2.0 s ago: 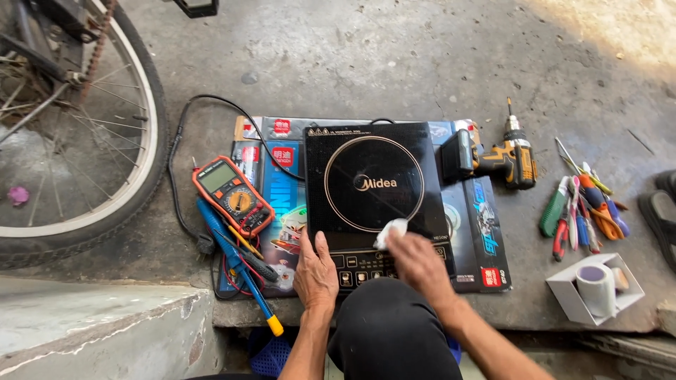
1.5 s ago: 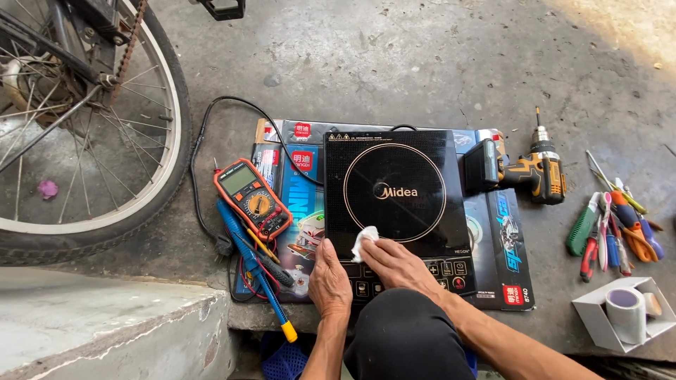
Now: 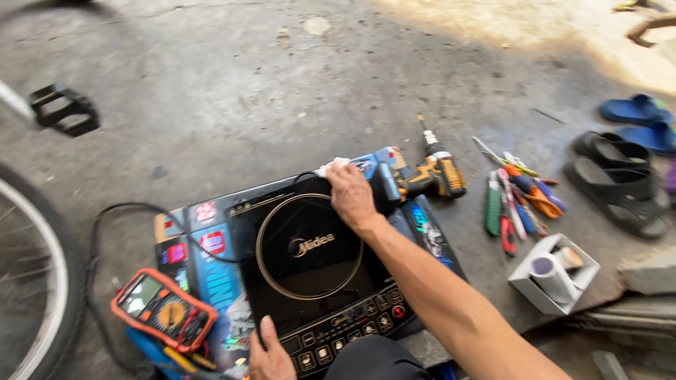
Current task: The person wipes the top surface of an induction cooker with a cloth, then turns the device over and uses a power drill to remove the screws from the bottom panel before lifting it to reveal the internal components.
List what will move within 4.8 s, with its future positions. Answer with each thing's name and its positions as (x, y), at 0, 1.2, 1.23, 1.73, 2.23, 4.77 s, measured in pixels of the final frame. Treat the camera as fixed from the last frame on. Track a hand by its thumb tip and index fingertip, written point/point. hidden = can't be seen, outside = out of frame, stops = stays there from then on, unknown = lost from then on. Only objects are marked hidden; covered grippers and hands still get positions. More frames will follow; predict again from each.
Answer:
small white wiping cloth: (333, 166) (371, 211) (368, 205) (317, 173) (264, 193) (428, 274)
left hand: (264, 319)/(254, 328) (263, 324)/(255, 326) (263, 324)/(256, 325) (268, 322)/(261, 321) (270, 321)/(263, 319) (290, 311)/(303, 319)
right hand: (336, 182)/(326, 169) (374, 222)/(369, 220) (371, 214)/(366, 211) (329, 164)/(326, 172) (273, 191)/(271, 195) (430, 279)/(424, 280)

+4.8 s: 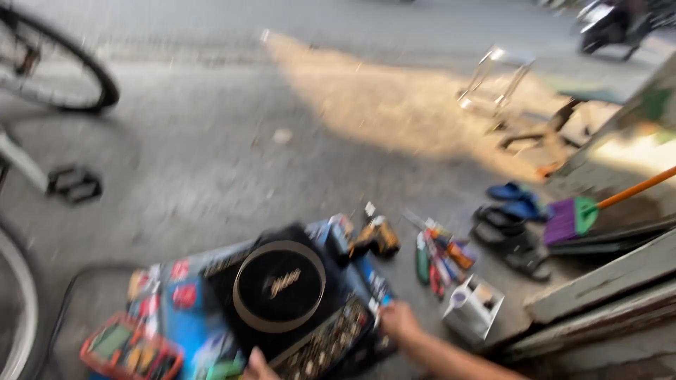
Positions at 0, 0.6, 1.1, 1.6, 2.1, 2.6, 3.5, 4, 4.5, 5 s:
black Midea induction cooker: (287, 303) (288, 292) (292, 288) (292, 288) (292, 288) (287, 297) (293, 271) (304, 299) (284, 302) (284, 289)
small white wiping cloth: (375, 308) (347, 348) outside outside outside outside stops
left hand: (253, 346)/(264, 360) (249, 348)/(249, 364) outside outside (56, 366)/outside (259, 344)/(239, 367) (333, 319)/(307, 282) (249, 366)/(220, 370) outside (272, 365)/(245, 349)
right hand: (379, 316)/(374, 318) (339, 362)/(344, 353) outside outside (341, 371)/(345, 363) (365, 305)/(361, 301) (328, 259)/(317, 260) (331, 306)/(333, 294) (339, 280)/(346, 292) (361, 220)/(361, 232)

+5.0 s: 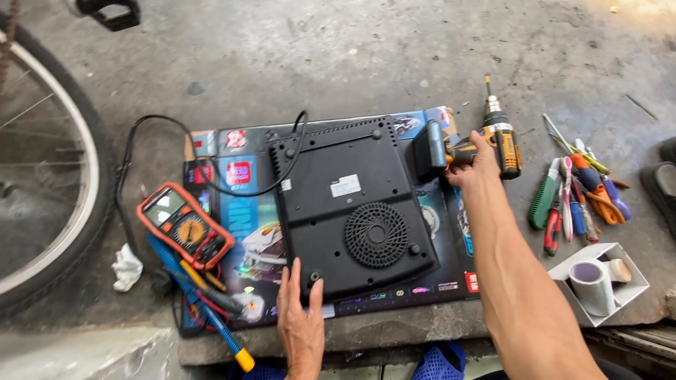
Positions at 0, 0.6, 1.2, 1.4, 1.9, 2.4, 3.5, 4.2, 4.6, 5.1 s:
yellow and black cordless drill: (484, 150) (655, 155) (407, 353) (376, 354) (363, 331) (326, 325) (344, 349) (453, 357) (467, 343) (437, 310)
left hand: (322, 287)/(296, 261) (317, 276)/(297, 251) (320, 295)/(299, 266) (324, 294)/(303, 264) (328, 293)/(306, 263) (333, 296)/(306, 266) (326, 279)/(313, 271) (296, 281)/(302, 268) (310, 276)/(320, 277) (348, 281)/(347, 275)
right hand: (473, 132)/(465, 147) (598, 155)/(613, 146) (371, 359)/(373, 299) (338, 352)/(364, 344) (331, 342)/(355, 308) (305, 344)/(330, 317) (314, 351)/(336, 348) (410, 354)/(426, 360) (423, 337)/(435, 339) (403, 324)/(420, 311)

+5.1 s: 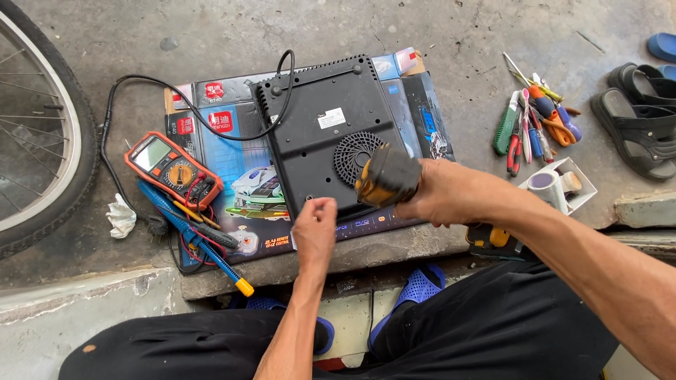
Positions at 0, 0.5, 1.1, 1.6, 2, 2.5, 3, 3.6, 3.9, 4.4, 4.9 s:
yellow and black cordless drill: (412, 188) (406, 181) (406, 186) (434, 186) (519, 180) (495, 173) (470, 163) (465, 153) (469, 152) (511, 156) (535, 139)
left hand: (336, 206)/(334, 203) (360, 208)/(355, 199) (362, 207)/(354, 198) (364, 202)/(359, 201) (346, 196)/(351, 195) (349, 188)/(357, 192) (353, 192)/(357, 196) (398, 186)/(398, 177) (401, 186)/(400, 173) (412, 180)/(407, 169) (335, 172)/(346, 172)
right hand: (385, 211)/(399, 203) (383, 205)/(394, 202) (383, 209)/(399, 201) (402, 210)/(422, 214) (476, 192)/(479, 195) (463, 188)/(464, 181) (449, 183)/(454, 181) (443, 174)/(450, 170) (441, 174)/(454, 171) (478, 174)/(490, 181) (486, 154)/(485, 152)

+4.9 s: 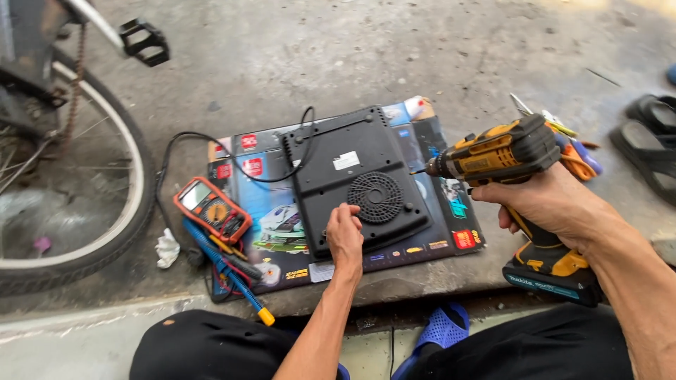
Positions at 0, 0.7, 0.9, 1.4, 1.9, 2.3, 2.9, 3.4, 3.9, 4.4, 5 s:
yellow and black cordless drill: (518, 179) (420, 152) (427, 126) (431, 81) (431, 76) (414, 84) (405, 66) (397, 67) (402, 70) (408, 64) (406, 66)
left hand: (348, 211)/(358, 211) (280, 212)/(294, 221) (287, 206)/(286, 204) (290, 197)/(288, 212) (293, 198)/(292, 218) stops
right hand: (473, 193)/(475, 192) (389, 163)/(391, 157) (396, 133)/(403, 128) (402, 93)/(411, 94) (396, 88)/(399, 84) (385, 95)/(391, 95) (383, 87)/(385, 88) stops

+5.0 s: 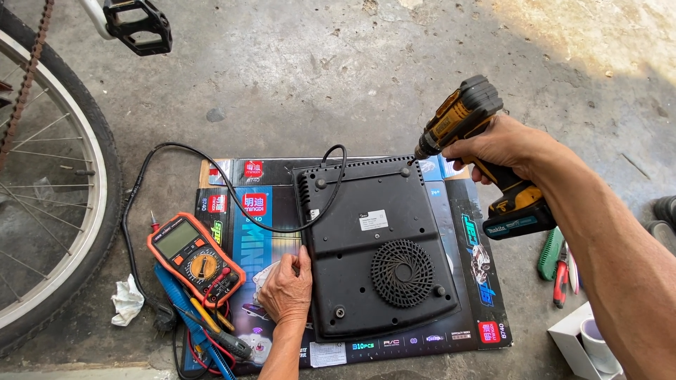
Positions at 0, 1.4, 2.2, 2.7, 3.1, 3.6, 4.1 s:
yellow and black cordless drill: (481, 137) (482, 139) outside outside (469, 338) (375, 164) (361, 149)
left hand: (301, 250)/(297, 271) (302, 249)/(297, 270) (362, 285)/(396, 285) (312, 285)/(340, 280) (301, 246)/(308, 239) (283, 251)/(291, 248) (293, 258)/(300, 245)
right hand: (444, 155)/(441, 151) (448, 157)/(448, 151) outside outside (407, 358)/(400, 326) (340, 184)/(345, 177) (331, 171)/(337, 169)

